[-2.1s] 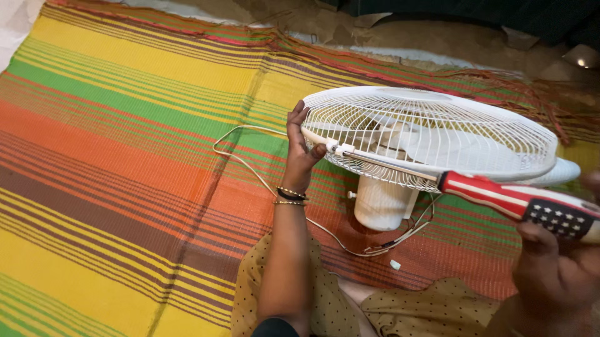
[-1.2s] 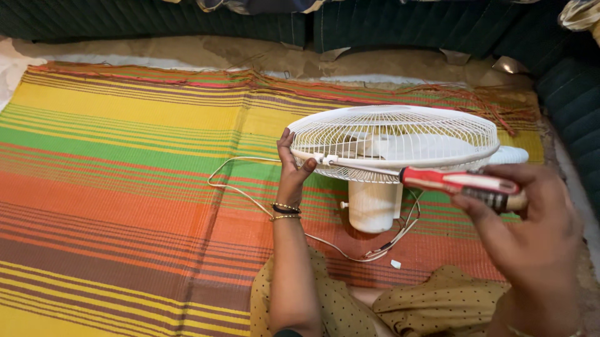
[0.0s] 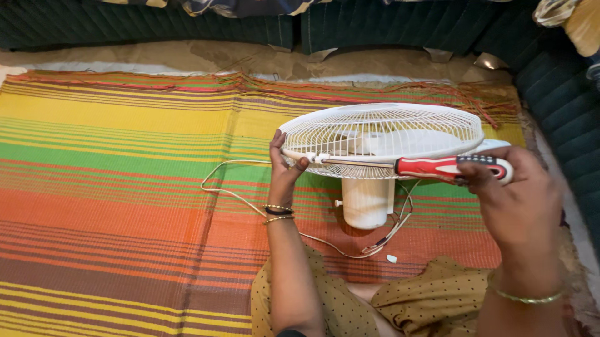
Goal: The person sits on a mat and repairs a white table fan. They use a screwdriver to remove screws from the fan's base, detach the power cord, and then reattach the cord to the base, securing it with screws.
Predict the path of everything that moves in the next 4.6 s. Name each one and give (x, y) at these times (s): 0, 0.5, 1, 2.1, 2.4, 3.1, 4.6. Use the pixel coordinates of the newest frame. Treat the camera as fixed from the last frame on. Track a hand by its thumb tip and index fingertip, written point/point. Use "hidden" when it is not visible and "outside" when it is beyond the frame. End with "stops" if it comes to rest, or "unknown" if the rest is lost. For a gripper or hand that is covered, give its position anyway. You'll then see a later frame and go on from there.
white table fan: (381, 159) (382, 160) (380, 161) (368, 154) (367, 154) (352, 144) (330, 144)
flag-patterned screwdriver: (422, 168) (430, 169) (509, 206) (442, 232) (442, 232) (442, 232) (423, 229)
left hand: (307, 160)/(284, 133) (307, 161)/(283, 133) (285, 162)/(269, 136) (356, 210)/(343, 205) (356, 211)/(342, 206) (308, 194)/(315, 188) (322, 186)/(291, 160)
right hand: (455, 166)/(475, 158) (472, 159)/(488, 168) (576, 211)/(563, 210) (414, 193)/(438, 165) (422, 181)/(445, 155) (407, 188)/(417, 159) (433, 239)/(442, 222)

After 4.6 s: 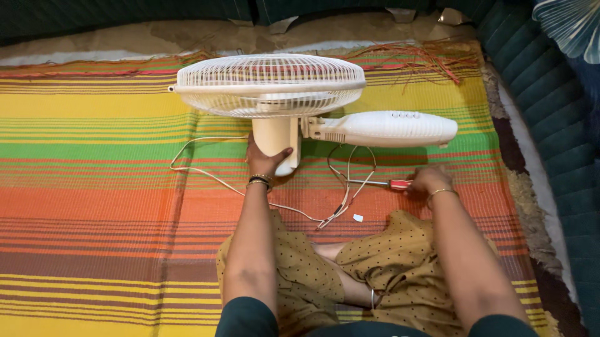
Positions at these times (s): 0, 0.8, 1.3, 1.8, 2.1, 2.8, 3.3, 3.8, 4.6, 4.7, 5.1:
white table fan: (295, 110) (303, 112) (305, 109) (308, 109) (313, 111) (312, 111) (312, 111) (312, 112) (308, 110) (306, 109) (303, 107)
flag-patterned screwdriver: (394, 184) (400, 181) (359, 163) (359, 163) (362, 162) (361, 162) (362, 161) (362, 161) (340, 178) (338, 177) (344, 181)
left hand: (292, 150)/(261, 129) (300, 155)/(258, 131) (296, 151)/(255, 136) (302, 154)/(264, 142) (308, 156)/(268, 148) (308, 156)/(268, 150) (308, 155)/(267, 149) (308, 156)/(267, 150) (304, 157)/(263, 150) (301, 158)/(262, 150) (298, 175)/(259, 163)
right hand: (406, 195)/(416, 179) (405, 186)/(426, 180) (364, 183)/(369, 169) (361, 182)/(361, 170) (363, 180)/(364, 169) (363, 179)/(364, 168) (364, 178)/(364, 167) (364, 179)/(365, 169) (340, 187)/(333, 185) (344, 184)/(337, 180) (348, 175)/(344, 170)

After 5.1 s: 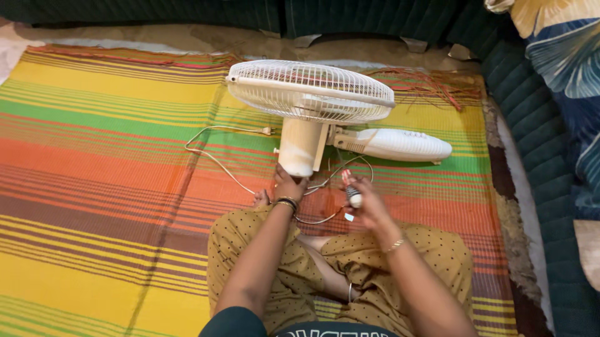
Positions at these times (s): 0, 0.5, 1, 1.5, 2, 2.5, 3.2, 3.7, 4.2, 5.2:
white table fan: (321, 114) (324, 117) (324, 117) (324, 117) (324, 123) (312, 95) (312, 81) (312, 81) (312, 81) (328, 101)
flag-patterned screwdriver: (348, 180) (441, 161) (452, 189) (459, 187) stops
white power cord with plug: (304, 222) (333, 223) (328, 207) (321, 204) (321, 204) (321, 204) (358, 191) (365, 226) (360, 226) (297, 206)
left hand: (308, 178)/(274, 162) (327, 227)/(331, 223) (325, 203)/(324, 201) (315, 177)/(297, 172) (305, 165)/(299, 160) (280, 135)/(278, 129) (360, 192)/(363, 180) (352, 225)/(361, 216) (351, 221)/(347, 218) (279, 206)/(270, 194)
right hand: (353, 179)/(350, 175) (463, 169)/(452, 164) (437, 186)/(439, 185) (413, 166)/(435, 147) (404, 164)/(428, 130) (387, 162)/(411, 135) (355, 196)/(355, 186) (366, 181)/(366, 183) (422, 173)/(417, 176) (397, 176)/(426, 159)

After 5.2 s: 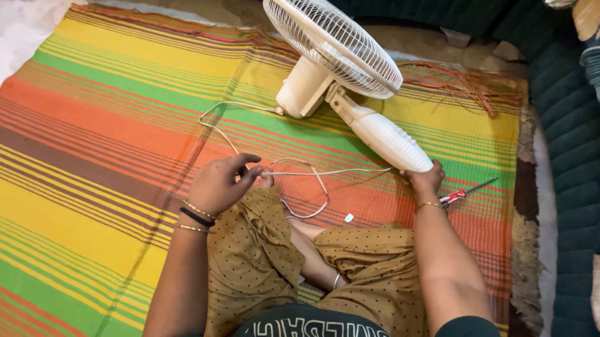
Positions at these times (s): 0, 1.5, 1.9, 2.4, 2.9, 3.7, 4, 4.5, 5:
white table fan: (342, 84) (311, 66) (321, 69) (323, 75) (331, 104) (296, 85) (305, 85) (304, 88) (306, 91)
white power cord with plug: (277, 174) (376, 183) stops
left hand: (260, 172)/(255, 160) (369, 174)/(366, 148) (342, 249)/(347, 216) (280, 235)/(288, 225) (325, 249)/(330, 241) (223, 225)/(217, 208) (222, 187)/(172, 144) (277, 136)/(282, 85) (278, 124)/(278, 99)
right hand: (400, 171)/(434, 158) (365, 167)/(387, 133) (357, 163)/(403, 128) (353, 162)/(389, 134) (351, 180)/(379, 123) (208, 183)/(176, 124) (233, 169)/(227, 104) (264, 174)/(265, 100) (274, 184)/(282, 113)

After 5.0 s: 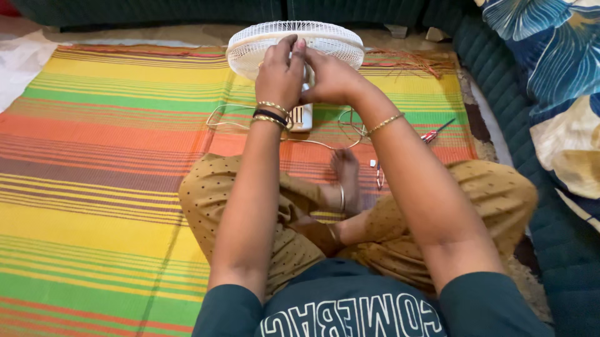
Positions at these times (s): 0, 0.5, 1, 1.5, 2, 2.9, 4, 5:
white table fan: (296, 70) (305, 51) (323, 29) (323, 24) (316, 25) (311, 30) (307, 23) (304, 20)
white fan clamp knob: hidden hidden (329, 126) (345, 138) (346, 134) (347, 139) (354, 152) (355, 156)
left hand: (300, 48)/(294, 40) (307, 51)/(308, 48) (317, 50)/(333, 60) (334, 49)/(346, 61) (333, 52)/(347, 61) (333, 55)/(345, 63) (339, 58)/(353, 65) (332, 67)/(348, 68)
right hand: (300, 100)/(297, 51) (301, 100)/(325, 96) (348, 101)/(324, 120) (346, 122)/(342, 122) (346, 107)/(352, 110) (356, 106)/(348, 124) (359, 124)/(364, 129) (355, 133)/(348, 140)

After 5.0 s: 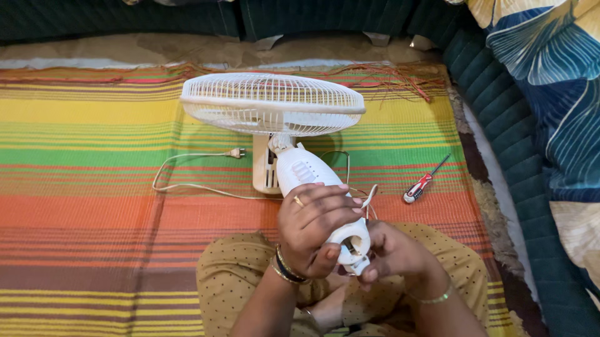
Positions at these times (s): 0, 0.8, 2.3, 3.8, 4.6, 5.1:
white table fan: (283, 142) (264, 162) (287, 177) (301, 120) stops
white fan clamp knob: (358, 267) (336, 263) (340, 260) (359, 178) (369, 187) (361, 196)
left hand: (339, 243)/(355, 210) (305, 249)/(318, 209) (303, 238)/(321, 196) (339, 152)/(330, 121) (349, 163)/(339, 128) (341, 176)/(333, 140)
right hand: (367, 280)/(353, 269) (328, 264)/(350, 255) (325, 289)/(338, 294) (360, 200)/(373, 179) (374, 227)/(371, 223) (359, 244)/(360, 244)

